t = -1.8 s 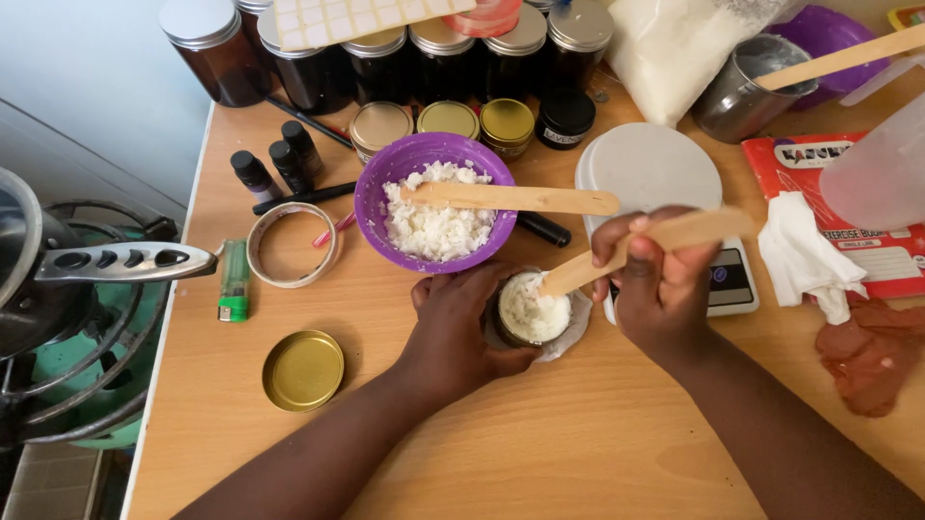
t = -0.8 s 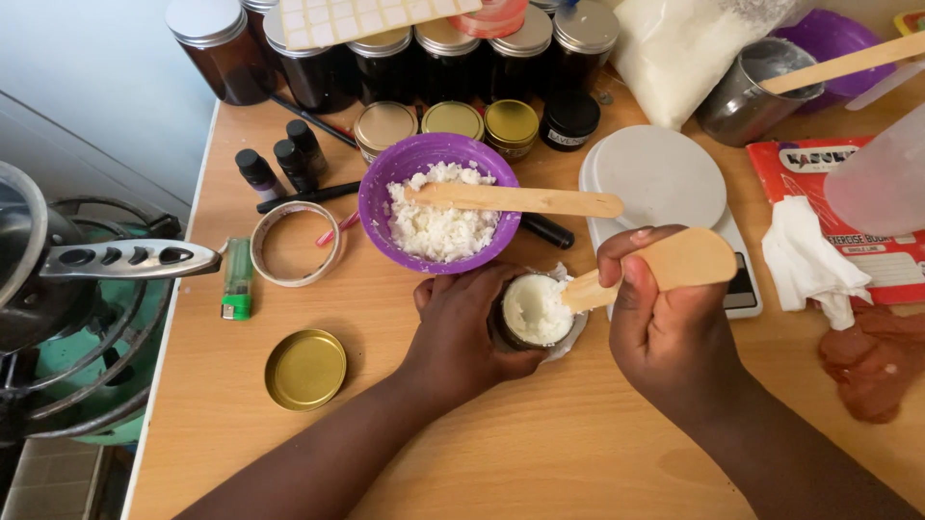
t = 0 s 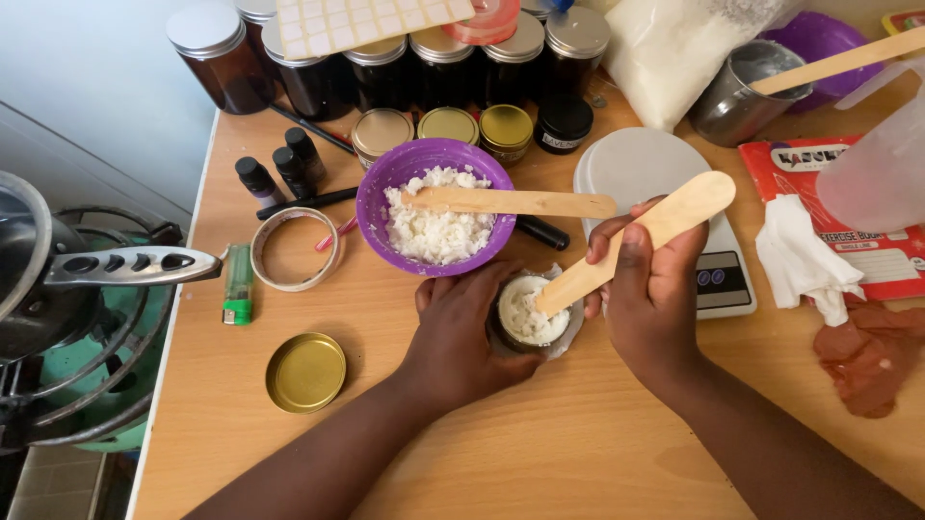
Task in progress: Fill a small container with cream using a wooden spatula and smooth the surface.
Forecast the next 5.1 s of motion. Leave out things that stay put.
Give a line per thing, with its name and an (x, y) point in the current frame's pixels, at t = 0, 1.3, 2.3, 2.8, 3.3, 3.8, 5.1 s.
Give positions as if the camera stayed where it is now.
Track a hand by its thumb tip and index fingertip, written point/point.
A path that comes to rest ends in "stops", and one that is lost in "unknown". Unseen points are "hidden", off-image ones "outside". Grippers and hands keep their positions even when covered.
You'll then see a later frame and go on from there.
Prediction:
wide wooden spatula: (633, 243) (626, 254) (670, 283) (662, 285) (673, 267) (622, 274) (684, 274)
right hand: (631, 229)/(637, 217) (620, 242)/(614, 243) (636, 277)/(639, 259) (642, 273)/(648, 267) (647, 253)/(651, 255) (605, 265)/(596, 256) (663, 269)/(676, 263)

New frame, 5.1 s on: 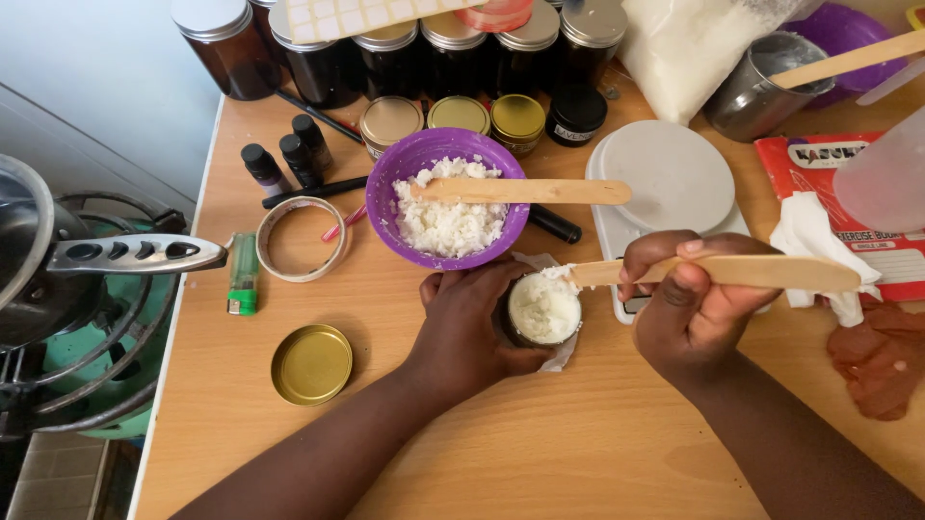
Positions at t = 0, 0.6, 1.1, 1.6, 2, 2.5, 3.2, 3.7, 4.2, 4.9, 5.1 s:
wide wooden spatula: (704, 272) (684, 258) (652, 266) (641, 230) (642, 246) (673, 227) (531, 155) (451, 82) (401, 83) (404, 58) (403, 57)
wooden spatula with cream residue: (523, 191) (523, 191) (523, 191) (523, 191) (523, 191) (523, 191) (523, 191) (532, 191) (550, 166) (533, 181) (522, 193)
left hand: (554, 358)/(537, 276) (550, 360)/(536, 281) (550, 360)/(538, 274) (555, 358)/(536, 275) (554, 358)/(533, 269) (577, 367)/(520, 259) (495, 211)/(443, 150) (484, 90)/(489, 92) (412, 34)/(442, 36) (403, 18)/(449, 35) (399, 13)/(446, 27)
right hand: (683, 266)/(696, 261) (662, 267)/(670, 255) (637, 260)/(632, 252) (632, 219)/(638, 213) (653, 225)/(650, 218) (694, 206)/(690, 196) (520, 169)/(500, 138) (531, 214)/(532, 172) (587, 171)/(613, 210) (557, 191)/(554, 192) (553, 200)/(545, 192)

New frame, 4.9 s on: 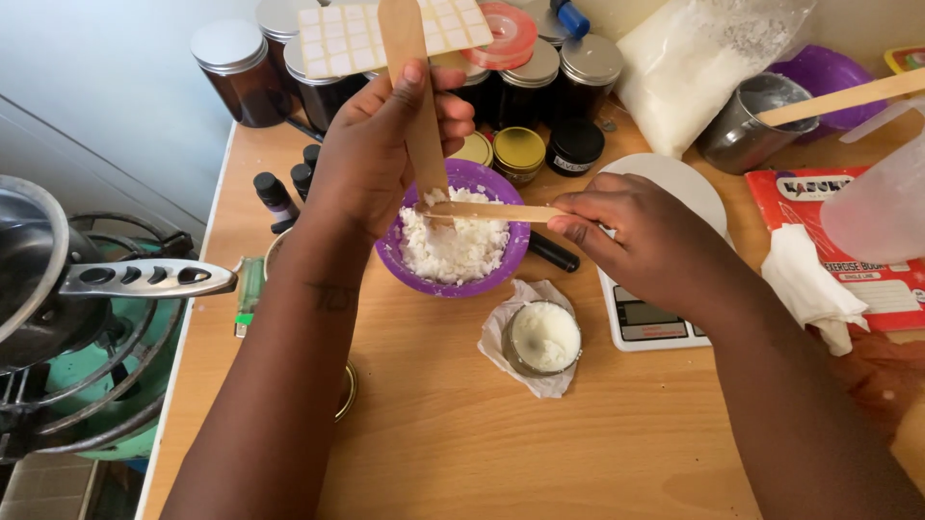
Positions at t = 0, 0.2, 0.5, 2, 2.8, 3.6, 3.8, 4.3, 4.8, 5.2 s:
wide wooden spatula: (415, 101) (414, 100) (419, 98) (423, 118) (435, 116) (457, 132) (466, 129) (439, 127) (402, 127) (432, 113)
wooden spatula with cream residue: (535, 214) (523, 224) (525, 207) (530, 232) (532, 215) (565, 185) (557, 191) (537, 207) (546, 223) (556, 177)
left hand: (416, 67)/(457, 80) (413, 63)/(455, 73) (423, 64)/(461, 75) (418, 54)/(454, 66) (439, 68)/(469, 91) (462, 77)/(490, 107) (471, 86)/(501, 110) (431, 62)/(458, 85) (375, 40)/(409, 67) (433, 56)/(468, 57)
right hand: (558, 225)/(555, 225) (554, 234)/(546, 224) (566, 223)/(554, 204) (560, 238)/(559, 243) (573, 223)/(558, 214) (585, 203)/(591, 187) (573, 210)/(574, 184) (568, 227)/(570, 204) (574, 236)/(578, 220) (587, 209)/(607, 170)

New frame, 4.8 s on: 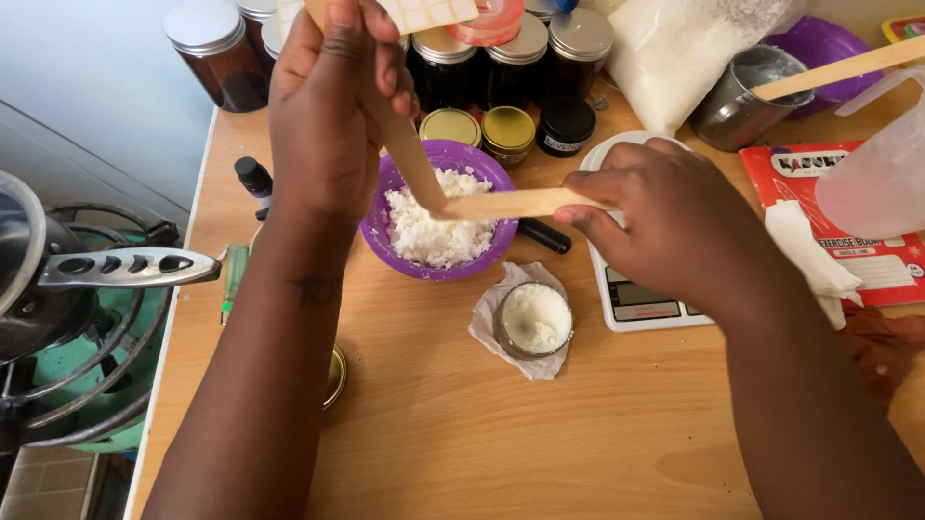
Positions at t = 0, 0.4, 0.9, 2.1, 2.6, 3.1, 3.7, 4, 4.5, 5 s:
wide wooden spatula: (379, 101) (410, 86) (409, 89) (383, 82) (376, 97) (421, 170) (455, 194) (444, 231) (453, 221) (403, 192)
wooden spatula with cream residue: (535, 202) (544, 154) (534, 191) (530, 211) (536, 201) (539, 183) (529, 186) (505, 199) (516, 193) (520, 199)
left hand: (346, 6)/(384, 36) (407, 23)/(446, 26) (393, 25)/(437, 19) (354, 14)/(398, 18) (365, 74)/(403, 78) (404, 179)/(397, 161) (453, 310)/(476, 241) (472, 240)/(481, 246) (448, 256)/(451, 293) (395, 228)/(403, 264)
right hand: (563, 213)/(567, 198) (575, 185)/(595, 145) (551, 219)/(589, 220) (532, 233)/(564, 226) (533, 219)/(570, 233) (546, 204)/(569, 222) (542, 211)/(562, 221) (525, 229)/(549, 238) (528, 221)/(562, 232) (536, 226)/(568, 230)

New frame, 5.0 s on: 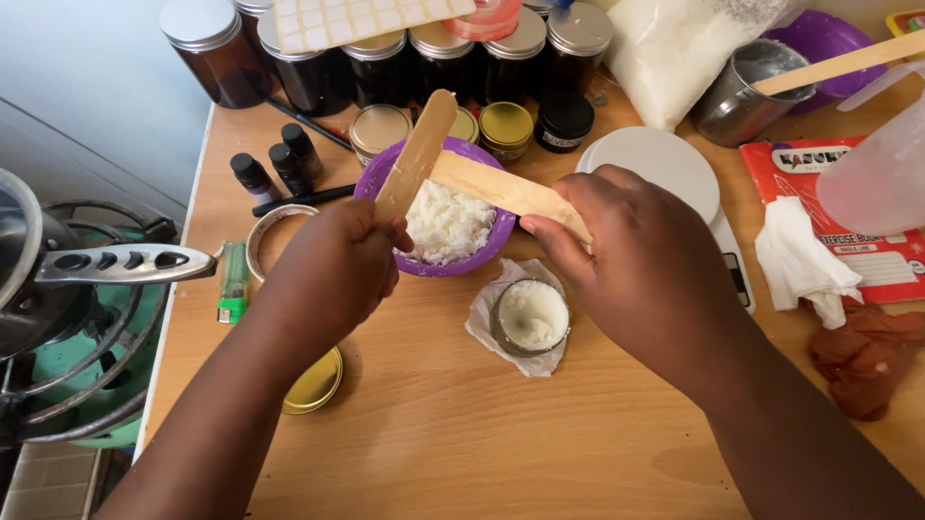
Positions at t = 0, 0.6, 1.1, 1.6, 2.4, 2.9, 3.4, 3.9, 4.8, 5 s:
wide wooden spatula: (400, 188) (406, 194) (457, 235) (419, 216) (424, 215) (491, 248) (427, 205) (401, 217) (391, 136) (380, 169)
wooden spatula with cream residue: (517, 195) (526, 210) (534, 202) (535, 199) (551, 210) (523, 205) (534, 207) (509, 224) (496, 207) (500, 210)
left hand: (393, 224)/(401, 260) (394, 234)/(403, 266) (435, 269)/(433, 300) (405, 248)/(395, 285) (406, 254)/(398, 282) (442, 329)/(449, 321) (387, 277)/(398, 274) (409, 243)/(357, 263) (380, 181)/(384, 254) (368, 163)/(441, 201)
right hand: (534, 222)/(566, 226) (578, 232)/(575, 238) (542, 238)/(559, 176) (548, 224)/(596, 236) (566, 245)/(592, 240) (536, 242)/(573, 248) (561, 236)/(585, 242) (546, 253)/(570, 299) (509, 223)/(509, 152) (501, 230)/(494, 166)

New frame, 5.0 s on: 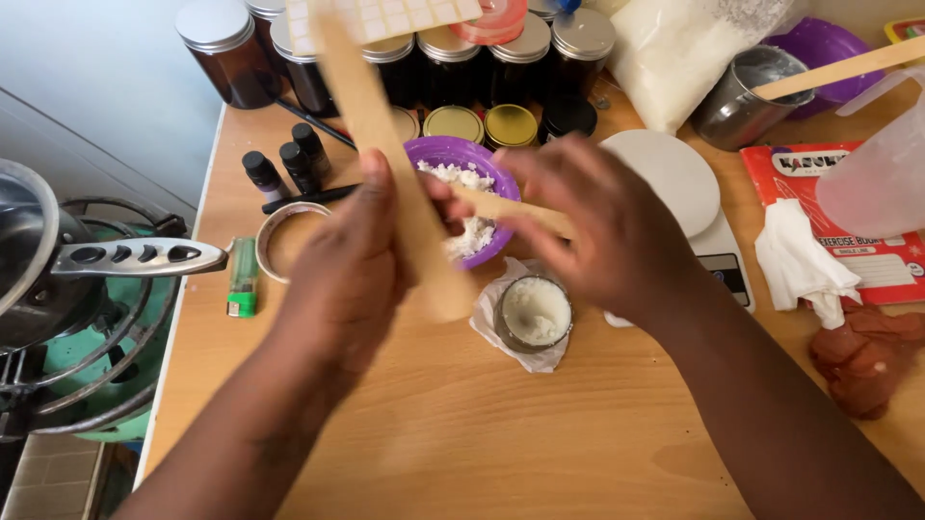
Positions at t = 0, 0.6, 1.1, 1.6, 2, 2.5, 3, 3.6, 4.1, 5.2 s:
wide wooden spatula: (387, 166) (714, 139) (669, 197) (642, 216) (632, 213) (589, 213) (638, 218) (617, 233) (610, 229) (594, 228)
left hand: (376, 159)/(446, 198) (544, 352)/(518, 296) (551, 354)/(532, 271) (547, 353)/(531, 266) (546, 353)/(532, 272) (547, 355)/(534, 269) (547, 353)/(535, 270) (544, 355)/(533, 268) (542, 357)/(532, 273) (550, 353)/(533, 267)
right hand: (504, 227)/(497, 164) (873, 91)/(852, 103) (741, 142)/(730, 134) (677, 196)/(684, 177) (663, 182)/(671, 169) (614, 153)/(612, 157) (661, 183)/(668, 174) (634, 203)/(628, 194) (633, 193)/(624, 184) (612, 183)/(608, 174)

